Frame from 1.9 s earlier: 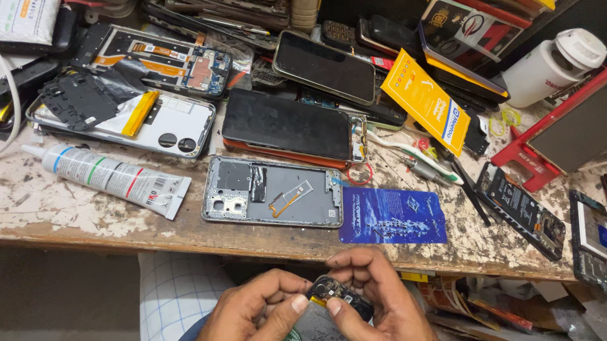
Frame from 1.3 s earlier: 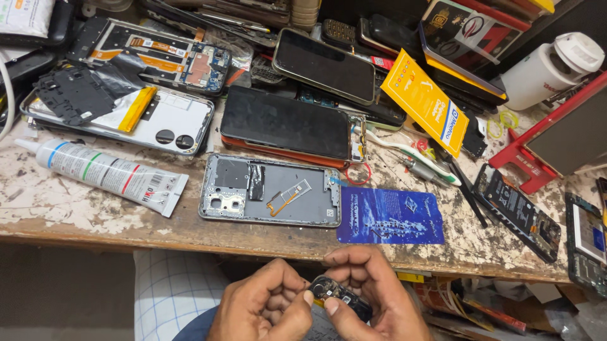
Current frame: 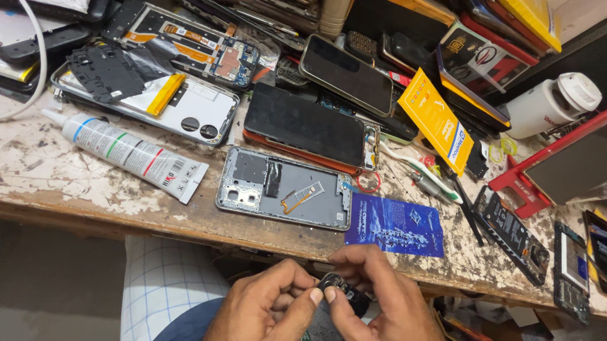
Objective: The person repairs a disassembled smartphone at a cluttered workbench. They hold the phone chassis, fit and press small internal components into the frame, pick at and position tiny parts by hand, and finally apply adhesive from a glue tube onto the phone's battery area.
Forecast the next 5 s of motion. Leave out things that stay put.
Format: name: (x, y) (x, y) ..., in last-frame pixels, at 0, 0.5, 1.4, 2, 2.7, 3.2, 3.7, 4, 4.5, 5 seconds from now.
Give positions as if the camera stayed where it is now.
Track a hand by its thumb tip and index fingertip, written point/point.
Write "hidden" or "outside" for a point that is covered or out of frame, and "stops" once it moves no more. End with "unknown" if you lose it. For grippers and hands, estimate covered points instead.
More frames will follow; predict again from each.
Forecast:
opened black smartphone chassis with battery: (322, 324) (323, 325) (326, 331) (326, 329) (334, 307) (361, 282) (280, 230) (232, 211) (188, 213) (169, 224)
left hand: (317, 293)/(316, 295) (313, 297)/(317, 294) (316, 299)/(315, 299) (314, 301)/(318, 300) (326, 273)/(332, 257) (351, 283)/(355, 232) (263, 238)/(253, 183) (217, 224)/(192, 166) (165, 214)/(157, 160) (145, 229)/(130, 169)
right hand: (332, 296)/(341, 260) (333, 294)/(333, 264) (334, 297)/(333, 264) (334, 296)/(329, 268) (365, 309)/(351, 241) (386, 286)/(396, 231) (330, 258)/(359, 225) (354, 235)/(386, 197) (325, 240)/(328, 171) (319, 241)/(318, 176)

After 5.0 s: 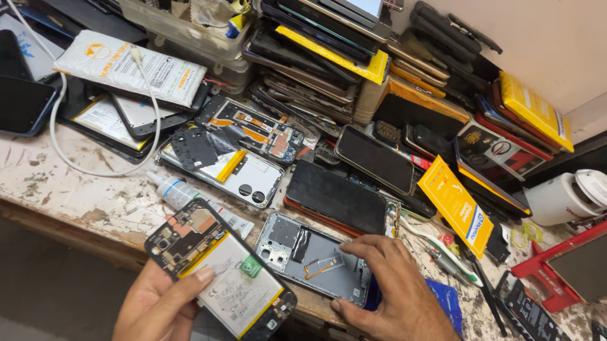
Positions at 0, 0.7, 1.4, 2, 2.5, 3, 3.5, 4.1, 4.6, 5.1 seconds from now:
opened black smartphone chassis with battery: (220, 272) (223, 280) (264, 288) (295, 311) (306, 313) (305, 317) (299, 298) (296, 281) stops
small orange flex cable: (318, 271) (317, 273) hidden hidden hidden hidden hidden (303, 297) stops
left hand: (203, 274)/(199, 223) (206, 287)/(204, 239) (249, 291)/(253, 236) (288, 325)/(305, 272) (299, 329)/(322, 274) (296, 335)/(320, 277) (297, 308)/(300, 249) (289, 308)/(284, 252) (286, 296)/(283, 254) (281, 310)/(290, 259)
right hand: (340, 304)/(343, 246) (337, 275)/(333, 261) (346, 247)/(344, 244) (336, 293)/(354, 248) (318, 305)/(333, 236) (305, 311)/(326, 230) (349, 291)/(353, 258) (312, 321)/(311, 306) (301, 329)/(303, 313) (307, 317)/(307, 299)

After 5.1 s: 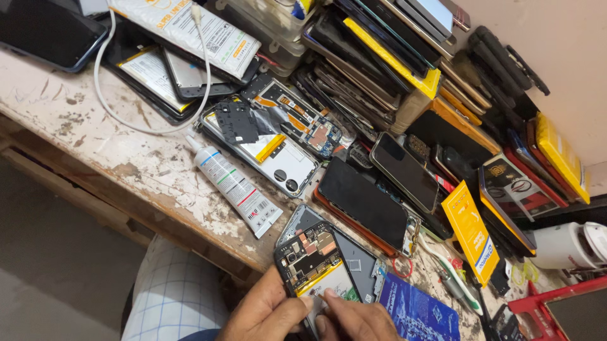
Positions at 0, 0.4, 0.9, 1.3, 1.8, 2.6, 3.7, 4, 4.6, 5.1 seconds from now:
opened black smartphone chassis with battery: (321, 279) (320, 280) (324, 287) (325, 288) (339, 293) (342, 293) (344, 300) (344, 303) (345, 298) (350, 300)
left hand: (305, 304)/(316, 254) (303, 314)/(314, 259) (299, 326)/(320, 265) (298, 328)/(320, 269) (302, 331)/(325, 270) (306, 333)/(330, 273) (312, 333)/(341, 277) (311, 330)/(340, 277) (325, 313)/(324, 276) (333, 328)/(335, 286)
right hand: (321, 314)/(329, 296) (322, 314)/(319, 300) (318, 326)/(315, 305) (323, 325)/(316, 302) (327, 318)/(325, 317) (334, 314)/(339, 315) (333, 330)/(332, 321) (337, 327)/(332, 316) unknown

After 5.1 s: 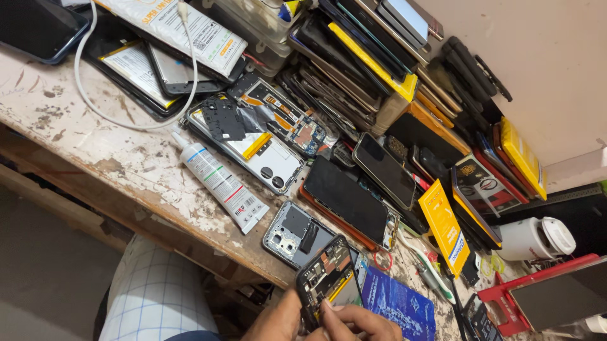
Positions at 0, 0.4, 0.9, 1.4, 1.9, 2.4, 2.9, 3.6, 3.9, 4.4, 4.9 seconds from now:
opened black smartphone chassis with battery: (335, 292) (337, 297) (343, 302) (343, 307) (340, 312) (340, 310) (340, 310) (344, 311) (346, 317) (271, 290) (231, 282)
grey phone mid-frame: (306, 242) (306, 242) (306, 242) (306, 242) (306, 242) (306, 242) (306, 242) (306, 242) (306, 242) (306, 242) (319, 252)
small orange flex cable: hidden hidden hidden hidden hidden hidden hidden hidden hidden (247, 301) (211, 299)
left hand: (319, 319)/(320, 279) (319, 322)/(316, 279) (330, 327)/(324, 278) (326, 330)/(322, 275) (326, 323)/(320, 270) (324, 325)/(324, 273) (327, 323)/(321, 270) (327, 333)/(324, 275) (324, 333)/(322, 282) (253, 310)/(250, 243) (211, 299)/(211, 238)
right hand: (326, 319)/(329, 310) (326, 315)/(334, 320) (334, 314)/(342, 327) (338, 318)/(344, 323) (340, 338)/(334, 321) outside/(328, 326) outside/(327, 326) (336, 337)/(343, 326) outside/(333, 333) (361, 300)/(379, 263) (344, 300)/(366, 245)

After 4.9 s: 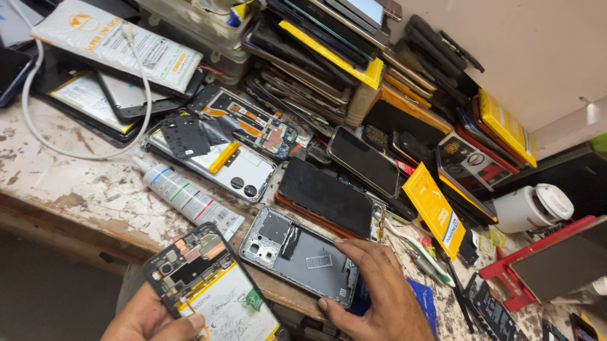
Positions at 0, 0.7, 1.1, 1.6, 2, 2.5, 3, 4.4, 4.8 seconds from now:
opened black smartphone chassis with battery: (216, 298) (256, 301) (268, 303) (275, 296) (287, 287) (288, 277) (307, 268) (318, 272) (312, 264)
grey phone mid-frame: (300, 257) (311, 247) (329, 244) (356, 256) (284, 281) (287, 272) (304, 262) (318, 262) (312, 254)
small orange flex cable: (196, 319) (235, 316) (248, 321) (257, 305) (275, 297) (274, 287) (294, 283) hidden hidden
left hand: (196, 319)/(191, 257) (229, 315)/(238, 261) (246, 316)/(257, 260) (255, 305)/(265, 255) (230, 266)/(272, 242) (240, 264)/(269, 238) (223, 236)/(277, 212) (265, 235)/(295, 209) (267, 230)/(299, 208)
right hand: (328, 303)/(343, 244) (340, 301)/(366, 241) (355, 299)/(379, 241) (379, 323)/(402, 266) outside/(343, 296) (331, 309)/(321, 292) (329, 291)/(328, 270) (327, 297)/(340, 273) (337, 293)/(344, 276)

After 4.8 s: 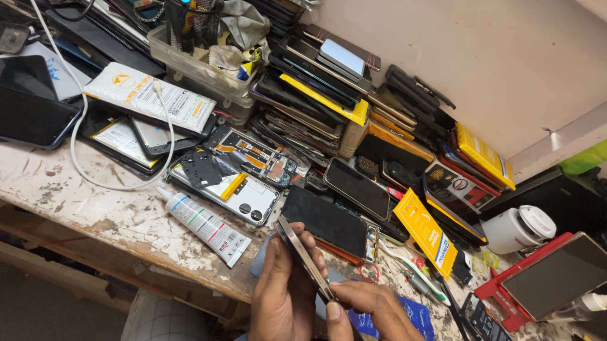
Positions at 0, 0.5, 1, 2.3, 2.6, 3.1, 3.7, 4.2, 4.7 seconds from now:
opened black smartphone chassis with battery: (311, 273) (306, 277) (308, 274) (312, 278) (313, 285) (311, 285) (303, 283) (296, 289) (274, 300)
grey phone mid-frame: (312, 271) (308, 276) (309, 272) (314, 277) (326, 272) (331, 274) (302, 281) (295, 287) (273, 298)
small orange flex cable: hidden hidden hidden hidden hidden hidden (288, 292) (280, 294) (252, 317)
left hand: (272, 244)/(299, 225) (265, 249)/(293, 224) (263, 253)/(288, 226) (264, 246)/(291, 227) (285, 244)/(288, 229) (285, 249)/(287, 230) (246, 226)/(324, 222) (256, 223)/(324, 226) (232, 249)/(297, 236)
right hand: (333, 298)/(338, 283) (323, 309)/(331, 296) (322, 308)/(330, 297) (320, 303)/(331, 287) (340, 296)/(348, 278) (343, 303)/(347, 285) (337, 322)/(345, 297) (324, 329)/(323, 312) (316, 336)/(323, 338)

